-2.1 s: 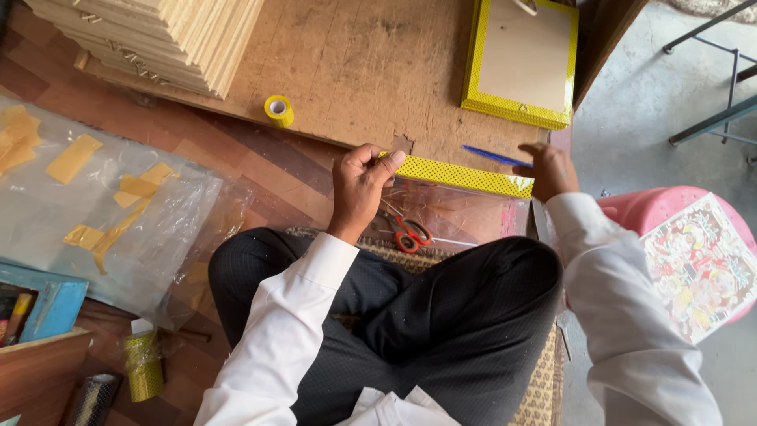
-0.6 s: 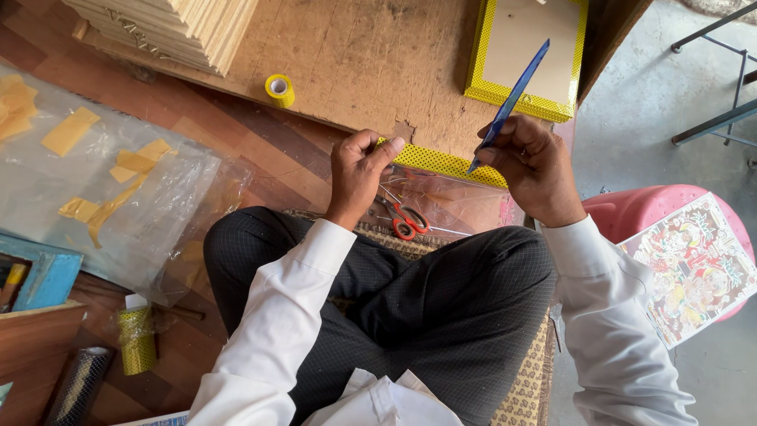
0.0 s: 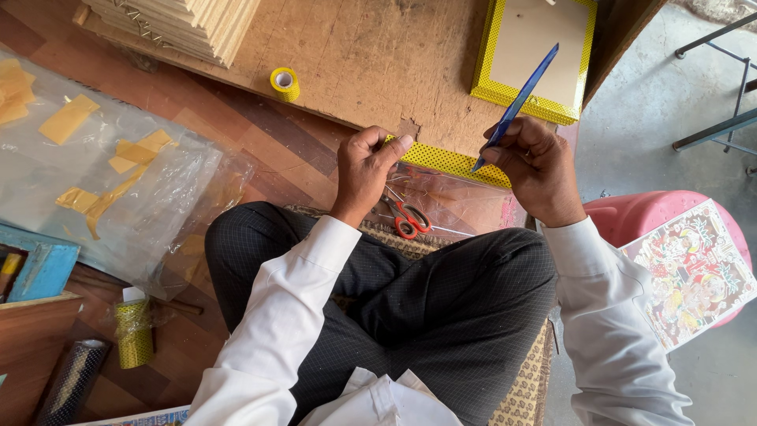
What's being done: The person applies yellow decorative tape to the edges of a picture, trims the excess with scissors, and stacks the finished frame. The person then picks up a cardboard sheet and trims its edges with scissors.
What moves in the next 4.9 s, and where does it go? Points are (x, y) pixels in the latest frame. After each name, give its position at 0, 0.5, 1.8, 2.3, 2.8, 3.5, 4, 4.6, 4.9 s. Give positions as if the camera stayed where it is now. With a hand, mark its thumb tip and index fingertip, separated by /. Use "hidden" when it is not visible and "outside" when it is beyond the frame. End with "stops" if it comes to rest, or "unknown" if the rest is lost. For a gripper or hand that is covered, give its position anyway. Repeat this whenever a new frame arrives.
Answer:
colorful deity picture with yellow taped edges: (450, 173) (451, 173) (448, 174) (443, 172) (442, 171) (462, 173) (451, 167) (435, 164) (430, 169)
blue pen: (516, 106) (529, 89) (541, 95) (511, 110) (505, 107) (506, 144) stops
left hand: (407, 138)/(397, 157) (406, 139)/(398, 157) (406, 140)/(393, 160) (407, 138)/(388, 163) (407, 139)/(390, 161) (408, 135)/(400, 154) (408, 128)/(398, 151) (406, 129)/(403, 137) (400, 129)/(402, 131)
right hand: (488, 154)/(494, 140) (491, 131)/(498, 123) (489, 144)/(496, 130) (473, 153)/(478, 139) (472, 150)/(477, 137) (520, 145)/(520, 136) (440, 149)/(450, 156) (432, 161)/(435, 147) (439, 159)/(432, 155)

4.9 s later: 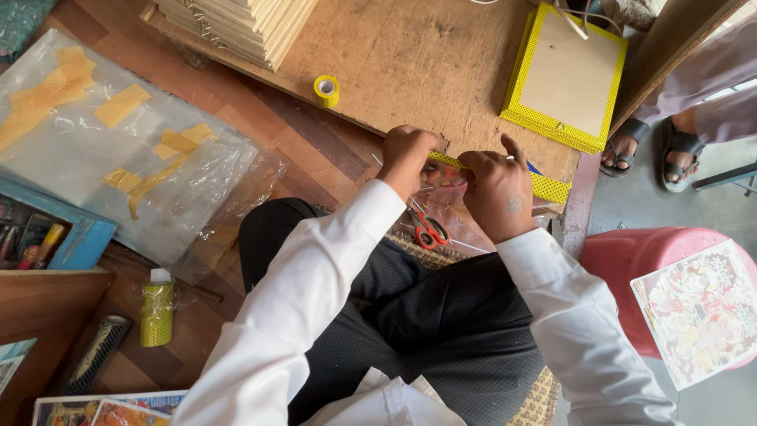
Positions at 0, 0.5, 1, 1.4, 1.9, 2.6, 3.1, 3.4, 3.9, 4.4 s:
colorful deity picture with yellow taped edges: (461, 181) (497, 187) (503, 191) (498, 189) (502, 185) (488, 184) stops
left hand: (435, 140)/(436, 143) (471, 162)/(474, 130) (524, 174)/(503, 168) (517, 169)/(498, 162) (496, 176)/(499, 159) (459, 155)/(441, 151) (492, 175)/(505, 142) (484, 171)/(495, 155) stops
right hand: (471, 172)/(465, 167) (541, 182)/(571, 160) (561, 181)/(556, 188) (571, 177)/(574, 171) (518, 186)/(519, 172) (549, 189)/(551, 182) (498, 208)/(510, 215) (445, 213)/(464, 215) (436, 223)/(460, 214) (431, 233)/(450, 210)

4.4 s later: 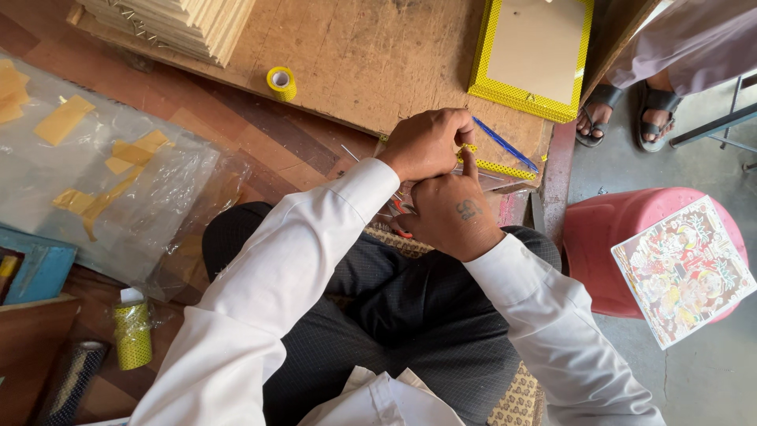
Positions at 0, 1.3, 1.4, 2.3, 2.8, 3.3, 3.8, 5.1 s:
left hand: (449, 152)/(463, 137) (470, 146)/(460, 142) (467, 144)/(456, 142) (463, 140)/(456, 147) (447, 137)/(443, 140) (459, 152)/(465, 135) (449, 146)/(452, 146) (408, 115)/(399, 98)
right hand: (400, 227)/(418, 200) (467, 161)/(488, 132) (466, 163)/(486, 138) (479, 156)/(485, 156) (468, 171)/(501, 123) (467, 162)/(479, 114) (477, 150)/(475, 128) (523, 141)/(537, 120)

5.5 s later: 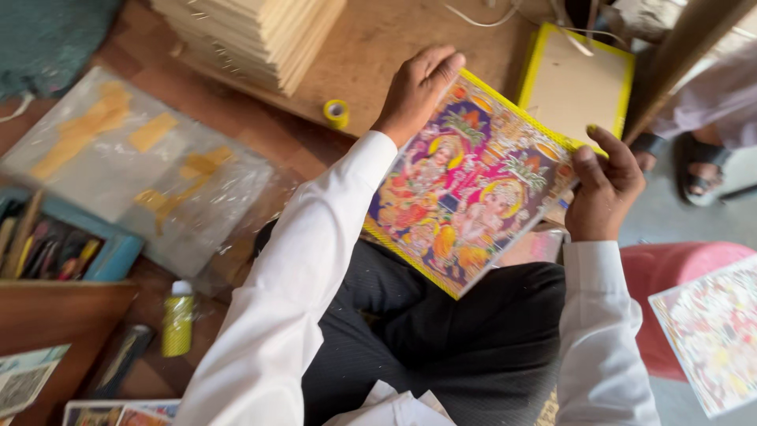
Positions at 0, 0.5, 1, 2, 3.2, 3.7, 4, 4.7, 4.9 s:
colorful deity picture with yellow taped edges: (471, 183) (459, 141) (417, 130) stops
small roll of yellow dotted tape: (337, 114) (336, 109) (351, 123) (414, 179) (417, 190) (423, 205) (418, 206) (324, 166) (328, 165)
left hand: (453, 64)/(451, 58) (349, 125)/(340, 106) (361, 133)/(356, 132) (413, 192)/(413, 182) (419, 202)/(415, 195) (423, 216)/(415, 205) (423, 219)/(405, 216) (345, 170)/(324, 162) (344, 166)/(338, 159)
right hand: (584, 151)/(593, 134) (542, 184)/(541, 174) (493, 174)/(493, 179) (503, 191)/(492, 207) (435, 214)/(437, 204) (435, 209)/(433, 205) (432, 209)/(431, 210) (473, 200)/(471, 206) (474, 199)/(471, 206)

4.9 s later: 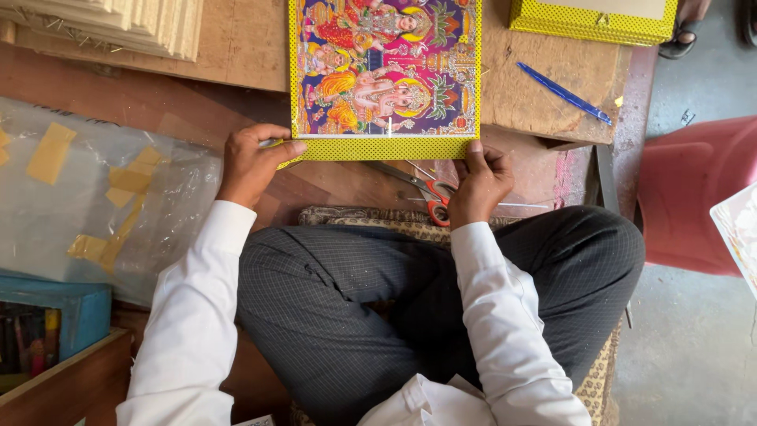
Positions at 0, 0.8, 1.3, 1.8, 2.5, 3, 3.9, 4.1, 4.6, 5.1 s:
colorful deity picture with yellow taped edges: (384, 66) (384, 66) (384, 66) (384, 66) (384, 66) (384, 66) (382, 68) (367, 62) (392, 72) (391, 74)
small roll of yellow dotted tape: (279, 155) (279, 156) (282, 152) (282, 151) (283, 152) (281, 153) (283, 168) (314, 185) (364, 205) (359, 208)
orange-handled scissors: (426, 192) (426, 192) (426, 192) (426, 192) (426, 192) (426, 192) (426, 192) (426, 192) (427, 194) (430, 274)
left hand: (301, 147)/(292, 138) (299, 144)/(292, 137) (297, 138)/(288, 132) (297, 137)/(289, 132) (298, 137)/(296, 137) (291, 137)/(294, 138) (292, 150)/(288, 102) (322, 164)/(323, 122) (363, 187)/(366, 139) (363, 186)/(366, 137)
right hand: (480, 142)/(477, 150) (481, 140)/(480, 149) (480, 137)/(478, 152) (479, 136)/(480, 150) (480, 137)/(478, 134) (335, 182)/(334, 143) (492, 117)/(495, 98) (491, 85)/(495, 78) (425, 205)/(446, 178) (441, 278)/(426, 271)

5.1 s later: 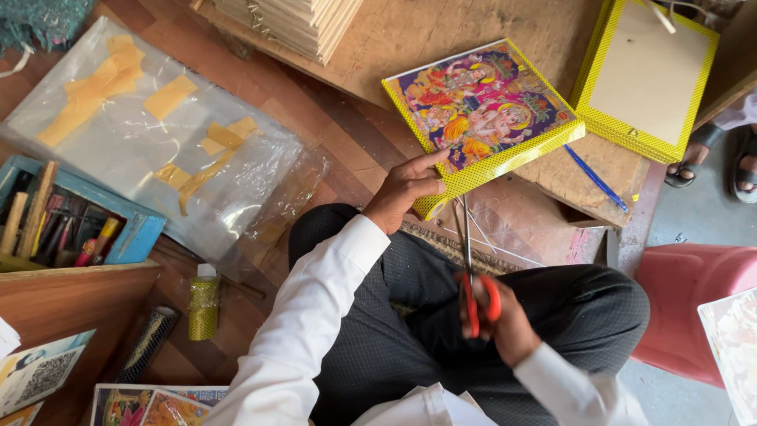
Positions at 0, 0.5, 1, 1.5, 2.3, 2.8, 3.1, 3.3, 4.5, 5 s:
colorful deity picture with yellow taped edges: (483, 114) (490, 117) (490, 117) (500, 117) (510, 117) (521, 136) (488, 181) (496, 174) stops
small roll of yellow dotted tape: (427, 205) (427, 212) (428, 215) (431, 218) (436, 208) (396, 123) (373, 74) stops
orange-handled scissors: (471, 275) (484, 259) (492, 256) (475, 234) stops
left hand: (441, 185)/(449, 153) (451, 195)/(459, 161) (450, 198)/(458, 163) (451, 204)/(466, 165) (452, 209)/(456, 141) (413, 78)/(393, 1) (462, 156)/(440, 108) (448, 161)/(445, 134) (449, 140)/(448, 131) (447, 117)/(440, 126)
right hand: (479, 280)/(460, 279) (500, 281)/(482, 285) (505, 274)/(490, 260) (479, 259)/(486, 251) (512, 147)/(499, 139) (545, 163)/(544, 151) (555, 191)/(553, 171) (559, 191)/(557, 168) (587, 192)/(584, 186) (595, 177)/(591, 183)

